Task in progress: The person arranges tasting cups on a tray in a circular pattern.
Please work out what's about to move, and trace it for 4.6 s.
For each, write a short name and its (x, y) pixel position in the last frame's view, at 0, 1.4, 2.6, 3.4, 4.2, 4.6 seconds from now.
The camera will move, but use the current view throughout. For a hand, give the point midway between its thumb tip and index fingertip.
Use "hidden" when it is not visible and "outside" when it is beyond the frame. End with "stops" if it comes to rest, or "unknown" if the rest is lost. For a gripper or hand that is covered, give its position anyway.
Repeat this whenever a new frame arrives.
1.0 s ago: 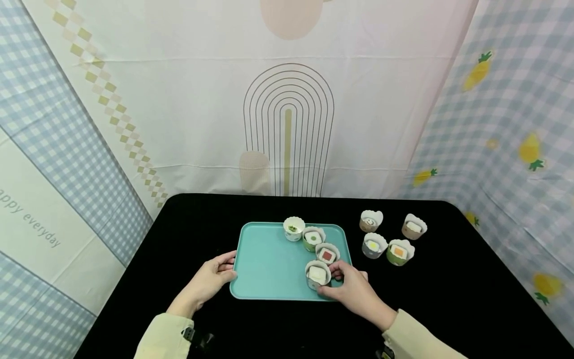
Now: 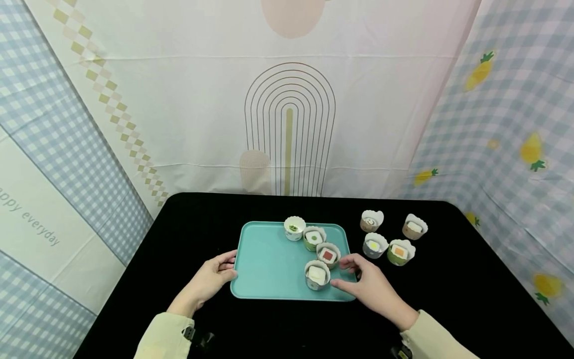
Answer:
green paper cup with orange-topped cube: (401, 252) (401, 252) (400, 252) (402, 254) (412, 244) (393, 237)
right hand: (337, 271) (397, 246) (401, 254) (400, 253) (408, 244) (389, 235)

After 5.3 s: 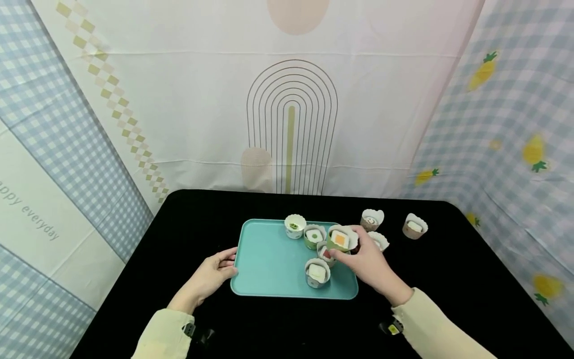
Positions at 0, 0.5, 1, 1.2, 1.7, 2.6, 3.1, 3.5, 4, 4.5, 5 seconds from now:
green paper cup with orange-topped cube: (341, 240) (308, 253) (294, 260) (291, 264) (291, 270) (292, 276) stops
right hand: (336, 239) (304, 253) (293, 261) (290, 265) (290, 272) (293, 274) (294, 273) (308, 259) (342, 243) (370, 235) (383, 235)

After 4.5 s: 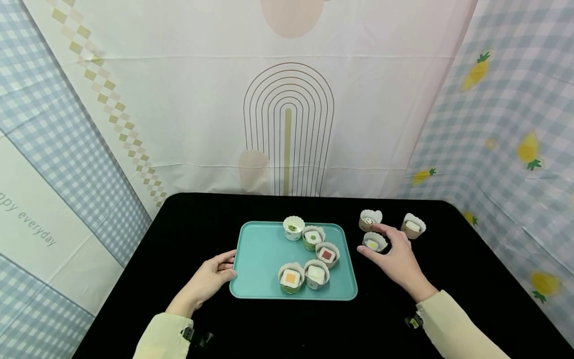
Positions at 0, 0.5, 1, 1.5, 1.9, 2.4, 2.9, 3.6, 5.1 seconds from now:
gray paper cup with yellow-topped cube: (374, 243) (374, 243) (374, 244) (373, 246) (373, 246) (373, 247) (378, 243) (357, 230) (279, 252)
right hand: (368, 235) (381, 235) (375, 244) (373, 245) (373, 245) (373, 247) (378, 241) (354, 228) (277, 251)

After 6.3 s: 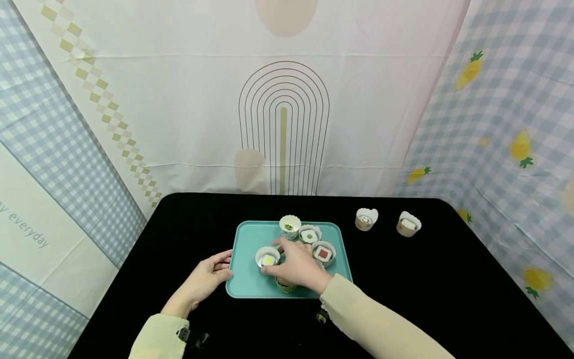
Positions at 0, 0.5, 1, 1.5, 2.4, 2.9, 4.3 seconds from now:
right hand: (269, 256) (267, 259) (267, 261) (286, 243) (337, 233) (356, 227) (373, 220)

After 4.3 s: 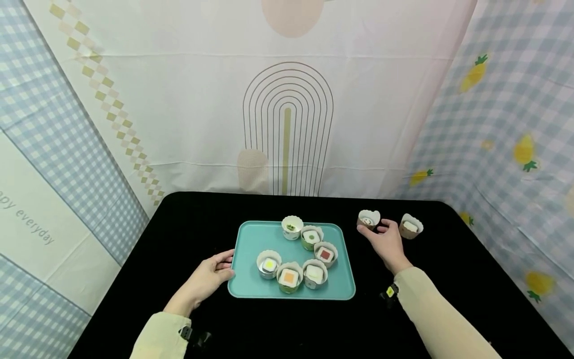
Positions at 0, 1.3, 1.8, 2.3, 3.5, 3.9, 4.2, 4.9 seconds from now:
brown paper cup with swirl-topped cube: (369, 220) (369, 219) (369, 219) (368, 221) (341, 213) (326, 216) (307, 223) (279, 234)
right hand: (375, 221) (368, 221) (368, 221) (369, 219) (339, 213) (323, 217) (305, 224) (279, 233)

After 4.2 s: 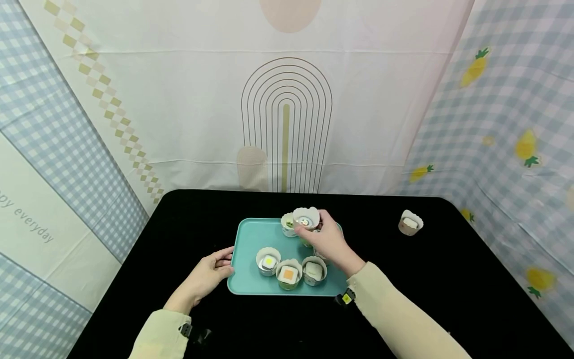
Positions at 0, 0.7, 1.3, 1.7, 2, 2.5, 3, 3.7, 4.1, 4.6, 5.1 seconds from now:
brown paper cup with swirl-topped cube: (306, 220) (278, 231) (270, 231) (268, 235) (267, 238) (265, 240) stops
right hand: (304, 221) (278, 230) (270, 229) (270, 231) (269, 234) (268, 233) (268, 233) (275, 227) (309, 215) (350, 218) (396, 219)

